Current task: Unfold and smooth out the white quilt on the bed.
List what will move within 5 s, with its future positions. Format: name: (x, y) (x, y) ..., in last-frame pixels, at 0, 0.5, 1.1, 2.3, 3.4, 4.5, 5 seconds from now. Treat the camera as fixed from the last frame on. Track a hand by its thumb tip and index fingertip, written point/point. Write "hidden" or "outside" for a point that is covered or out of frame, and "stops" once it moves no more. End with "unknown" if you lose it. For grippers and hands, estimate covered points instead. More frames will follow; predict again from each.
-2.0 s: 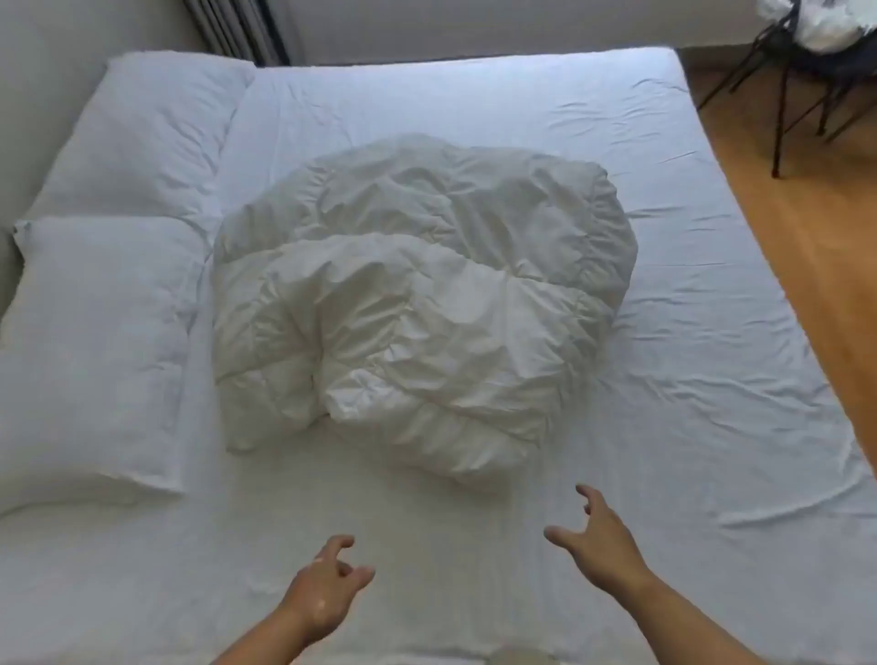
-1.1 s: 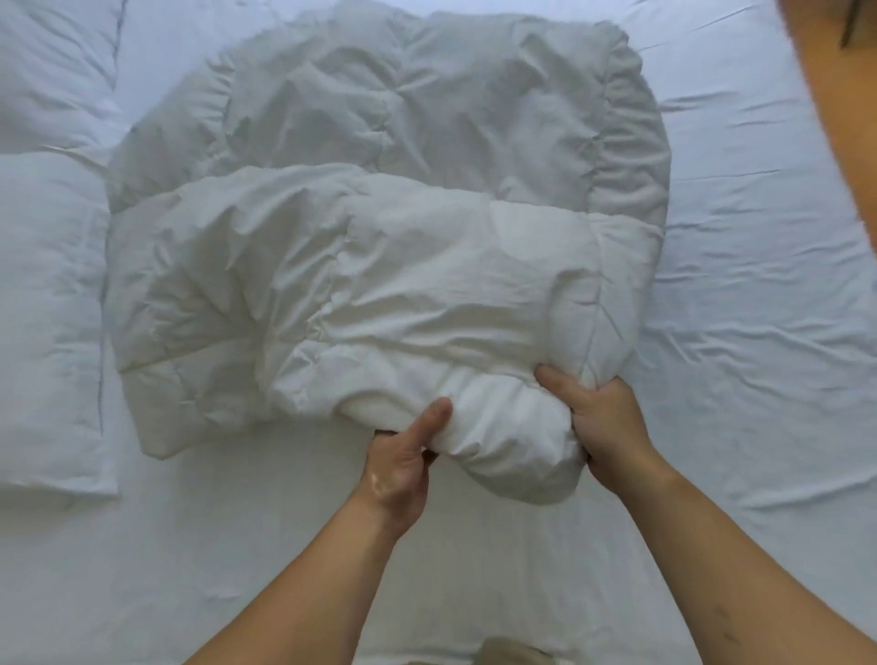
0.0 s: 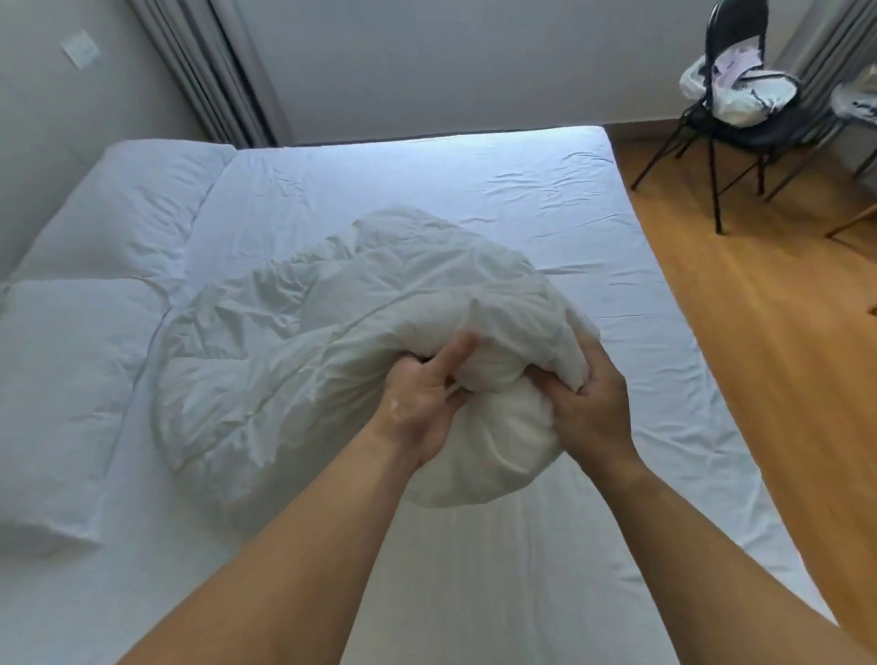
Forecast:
white quilt: (370, 350) (393, 334) (367, 351) (398, 365) (341, 421) (479, 432) (508, 460)
left hand: (484, 340)/(477, 334) (477, 348)/(475, 363) (358, 281)/(354, 313) (367, 253)/(375, 223) (273, 576)/(294, 556) (570, 536)/(564, 503) (702, 601)/(684, 560)
right hand: (522, 369)/(552, 321) (569, 273)/(556, 298) (450, 405)/(494, 321) (515, 384)/(503, 382) (568, 618)/(563, 628) (617, 484)/(630, 477) (761, 549)/(776, 521)

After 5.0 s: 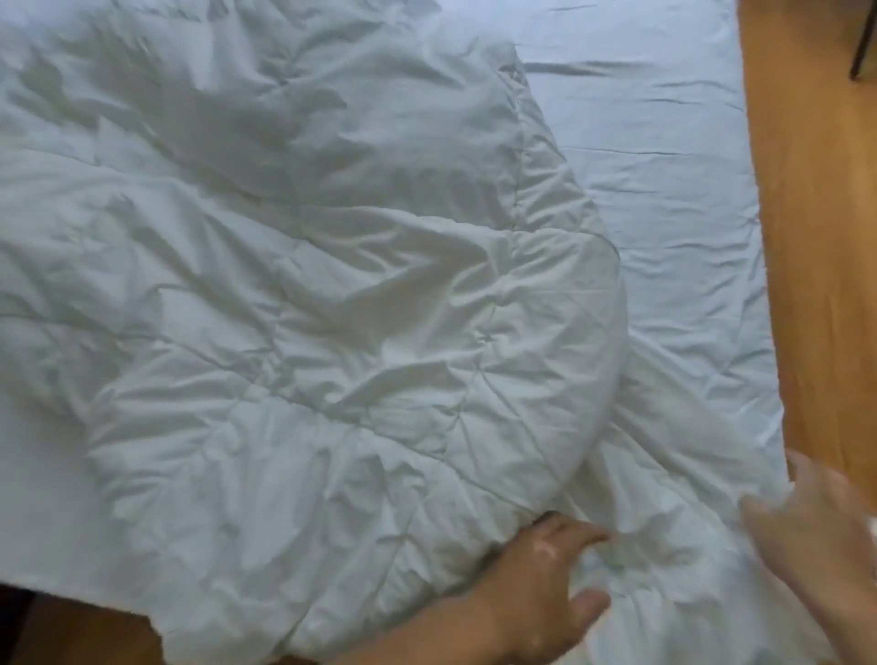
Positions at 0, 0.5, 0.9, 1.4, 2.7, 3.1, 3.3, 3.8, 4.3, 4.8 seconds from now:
white quilt: (343, 329) (329, 268) (195, 270) (190, 241) hidden hidden hidden hidden outside outside
left hand: (608, 591)/(606, 522) (153, 403)/(85, 391) (149, 421)/(155, 404) (106, 325)/(79, 322) unknown
right hand: (740, 518)/(779, 484) (237, 502)/(249, 426) (241, 467)/(208, 438) (284, 367)/(286, 299) unknown

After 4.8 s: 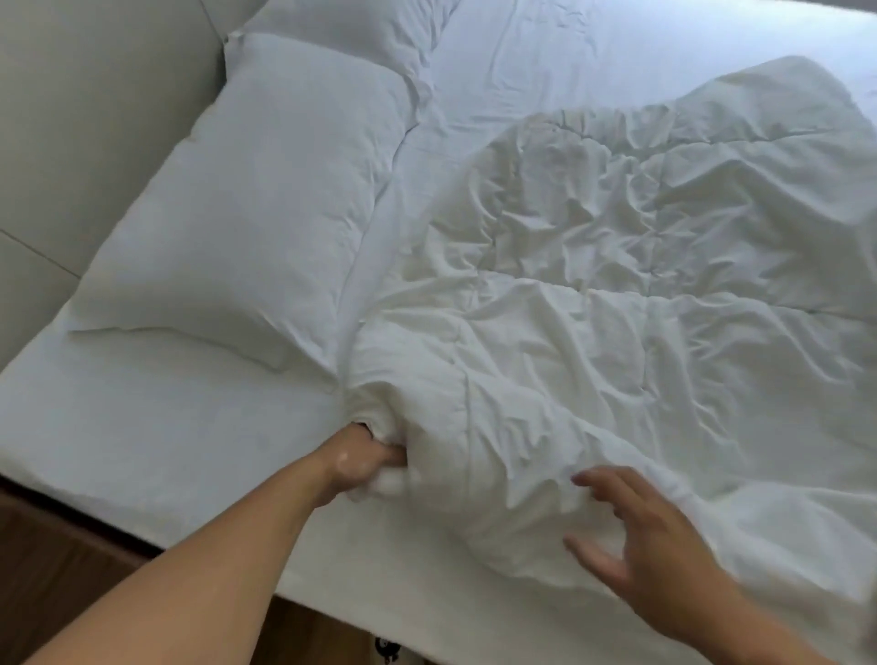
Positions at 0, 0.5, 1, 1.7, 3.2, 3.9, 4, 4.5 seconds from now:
white quilt: (630, 343) (548, 330) (540, 369) (569, 339) (655, 429) (823, 503) (853, 517) outside
left hand: (423, 459)/(421, 438) (312, 439)/(318, 412) (262, 469)/(231, 425) (407, 341)/(377, 330) outside/(564, 621) outside/(679, 613) outside/(739, 640) outside
right hand: (562, 553)/(569, 481) (477, 454)/(464, 456) (434, 531)/(471, 514) (522, 419)/(530, 414) (757, 635)/(816, 586) outside outside outside

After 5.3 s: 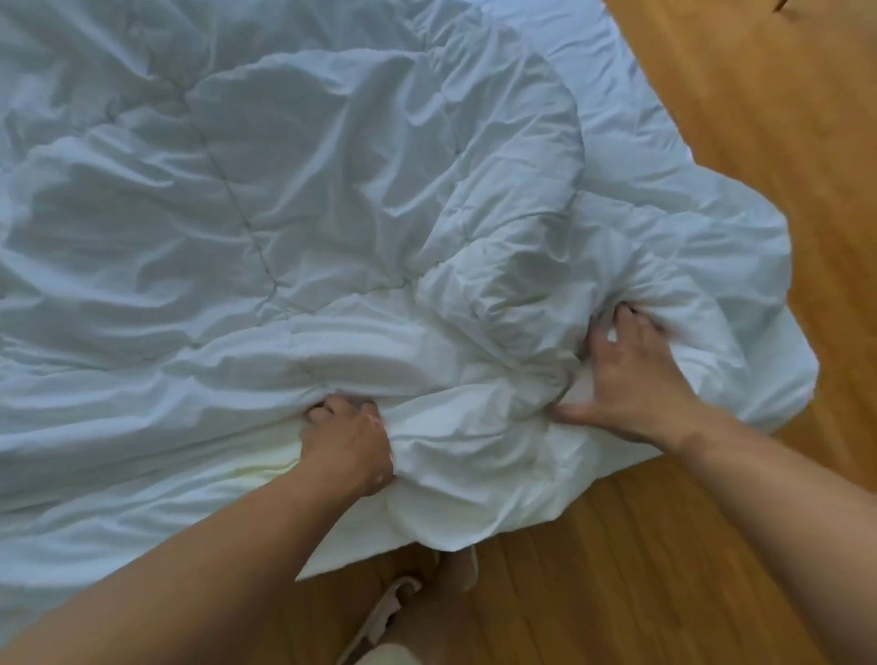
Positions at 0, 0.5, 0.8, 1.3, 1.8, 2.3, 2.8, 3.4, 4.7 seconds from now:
white quilt: (288, 254) (340, 182) (417, 174) (646, 214) (756, 195) (791, 202) (665, 175) (677, 92) outside
left hand: (381, 451)/(360, 412) (533, 406)/(497, 360) (551, 430)/(491, 352) (670, 386)/(595, 359) (720, 335)/(655, 310) (731, 342)/(672, 308) (723, 340)/(639, 315) (686, 279)/(659, 303) outside/(610, 18)
right hand: (545, 414)/(591, 323) (657, 332)/(680, 305) (721, 387)/(721, 356) (733, 280)/(747, 259) (812, 260)/(783, 202) (812, 283)/(803, 277) (666, 153)/(634, 122) (678, 91)/(635, 68) (649, 37)/(629, 66)

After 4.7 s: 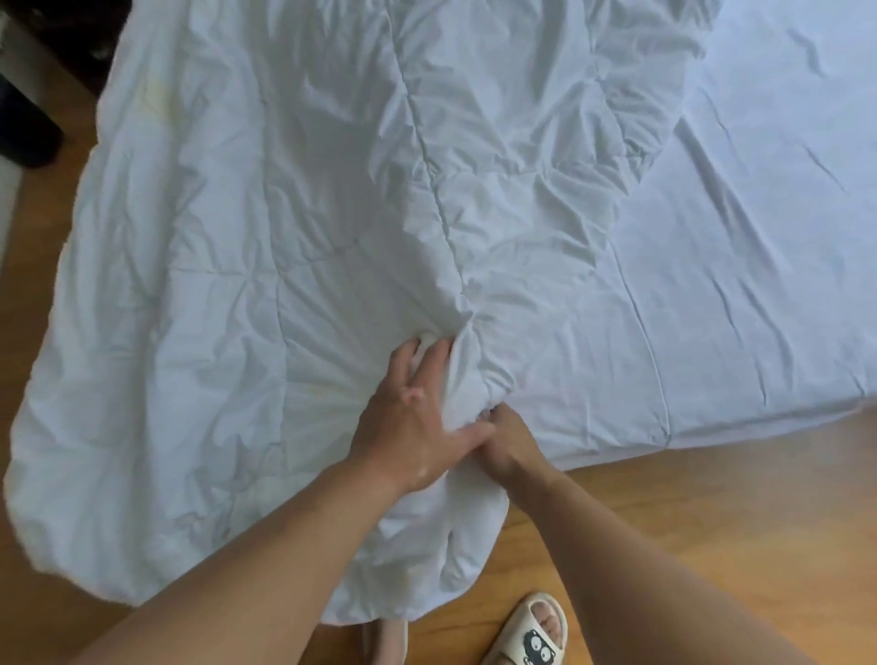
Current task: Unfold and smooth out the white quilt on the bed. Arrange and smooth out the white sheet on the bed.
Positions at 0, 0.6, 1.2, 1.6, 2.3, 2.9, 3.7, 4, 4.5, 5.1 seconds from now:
white quilt: (343, 247) (351, 236) (378, 241) (404, 196) (424, 122) (390, 95) (465, 54) stops
left hand: (493, 422)/(447, 339) (421, 367)/(400, 362) (460, 380)/(438, 345) (640, 306)/(613, 293) (729, 323)/(664, 262) (719, 144)/(648, 101) outside outside outside outside
right hand: (450, 412)/(453, 412) (526, 446)/(533, 423) (635, 514)/(627, 478) (663, 415)/(676, 439) (745, 428)/(716, 381) outside outside outside outside outside

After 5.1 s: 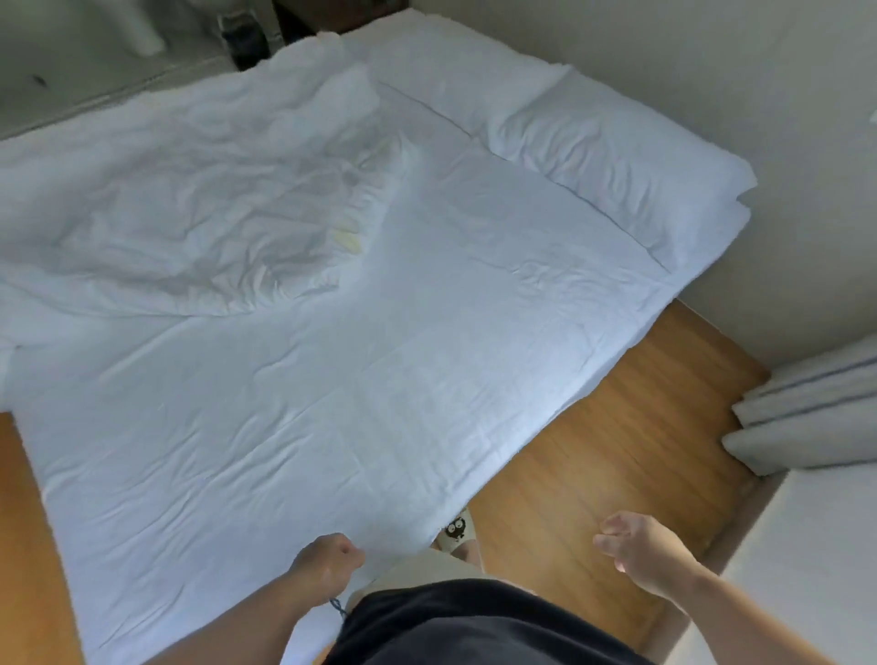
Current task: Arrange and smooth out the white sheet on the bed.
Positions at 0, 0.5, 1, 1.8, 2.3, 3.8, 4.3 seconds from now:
white quilt: (192, 199) (192, 199) (192, 199) (286, 226) (268, 192) (244, 187) (248, 196)
left hand: (361, 550)/(349, 566) (400, 368)/(393, 383) (419, 284)/(408, 297) (346, 256)/(323, 249) (315, 193)/(308, 217) (304, 217)/(294, 210) (292, 220)/(280, 208)
right hand: (599, 543)/(603, 542) (546, 315)/(545, 313) (507, 232)/(505, 235) (371, 230)/(356, 214) (339, 175)/(359, 178) (340, 194)/(341, 192) (339, 219)/(330, 198)

